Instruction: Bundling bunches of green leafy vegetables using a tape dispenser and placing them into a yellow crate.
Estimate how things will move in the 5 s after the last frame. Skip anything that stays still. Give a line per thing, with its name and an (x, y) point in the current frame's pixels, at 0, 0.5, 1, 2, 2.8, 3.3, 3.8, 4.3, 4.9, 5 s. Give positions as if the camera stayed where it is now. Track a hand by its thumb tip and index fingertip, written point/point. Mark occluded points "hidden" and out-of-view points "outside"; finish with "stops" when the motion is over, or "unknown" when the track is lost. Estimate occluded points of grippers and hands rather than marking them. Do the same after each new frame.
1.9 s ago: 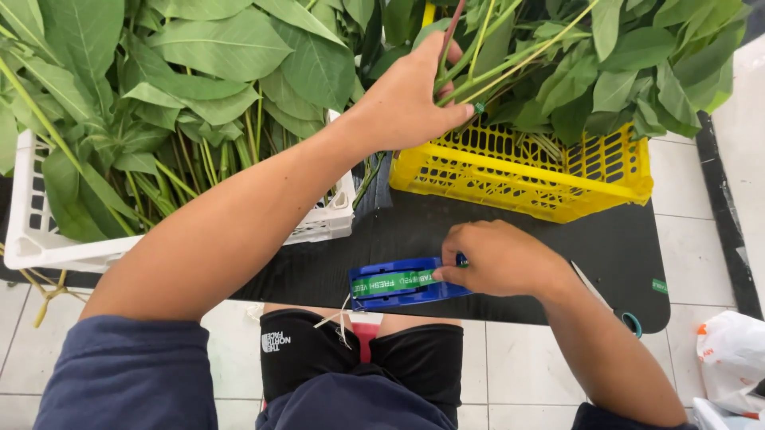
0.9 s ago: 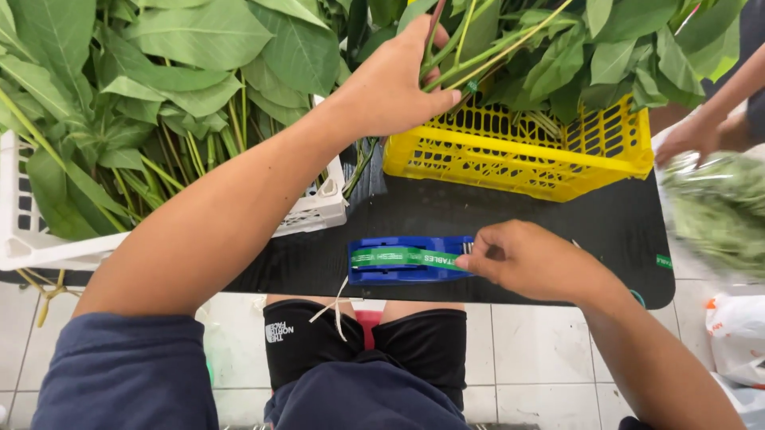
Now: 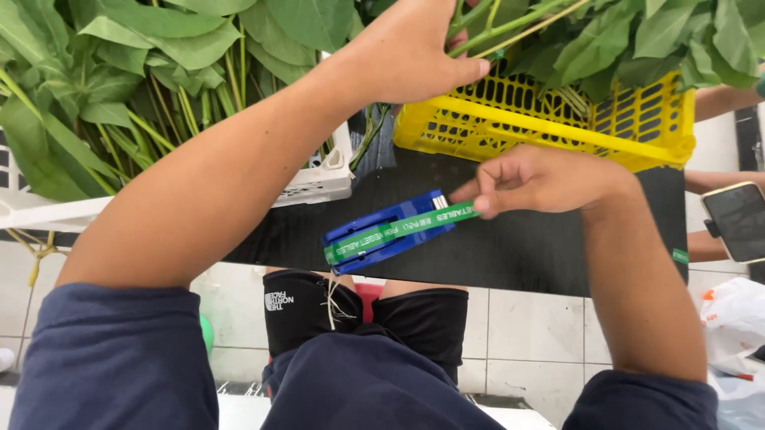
bunch of leafy green stems: (502, 19) (507, 12) (509, 14) outside outside outside (527, 5) (518, 27) (525, 9) (526, 8)
left hand: (486, 63)/(479, 22) (486, 62)/(480, 13) (487, 65)/(479, 16) (483, 69)/(475, 10) (478, 80)/(472, 19) (469, 82)/(463, 21) (479, 76)/(473, 11) (479, 67)/(488, 16) (477, 69)/(476, 9) (476, 68)/(475, 12)
right hand: (478, 208)/(498, 208) (497, 193)/(515, 203) (483, 192)/(492, 206) (480, 188)/(472, 179) (459, 206)/(504, 158) (474, 190)/(513, 180) (472, 214)/(457, 207) (448, 211)/(437, 187) (478, 183)/(480, 173) (483, 181)/(483, 172)

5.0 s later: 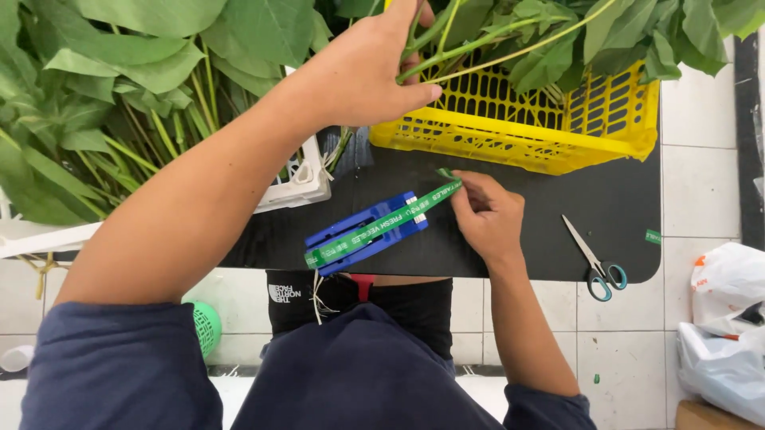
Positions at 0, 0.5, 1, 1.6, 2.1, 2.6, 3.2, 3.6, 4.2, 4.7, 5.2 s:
bunch of leafy green stems: (478, 29) (481, 4) (477, 13) (474, 24) (476, 27) (472, 22) (474, 17) (470, 27) (466, 31) (500, 10) outside
strip of green printed tape: hidden hidden hidden hidden hidden hidden (428, 205) (441, 199) (434, 199) (484, 186) (458, 74)
left hand: (435, 87)/(430, 33) (435, 90)/(423, 37) (435, 88)/(420, 42) (436, 88)/(431, 29) (440, 89)/(440, 21) (437, 95)/(418, 50) (436, 96)/(426, 38) (437, 95)/(420, 48) (436, 90)/outside (450, 40)/(442, 59) (430, 73)/(465, 64)
right hand: (456, 184)/(455, 175) (472, 186)/(470, 171) (478, 180)/(476, 151) (452, 218)/(428, 188) (466, 221)/(440, 183) (427, 209)/(429, 192) (437, 213)/(445, 186) (440, 209)/(457, 180) (425, 199)/(442, 183) (474, 202)/(477, 196) (461, 99)/(444, 58)

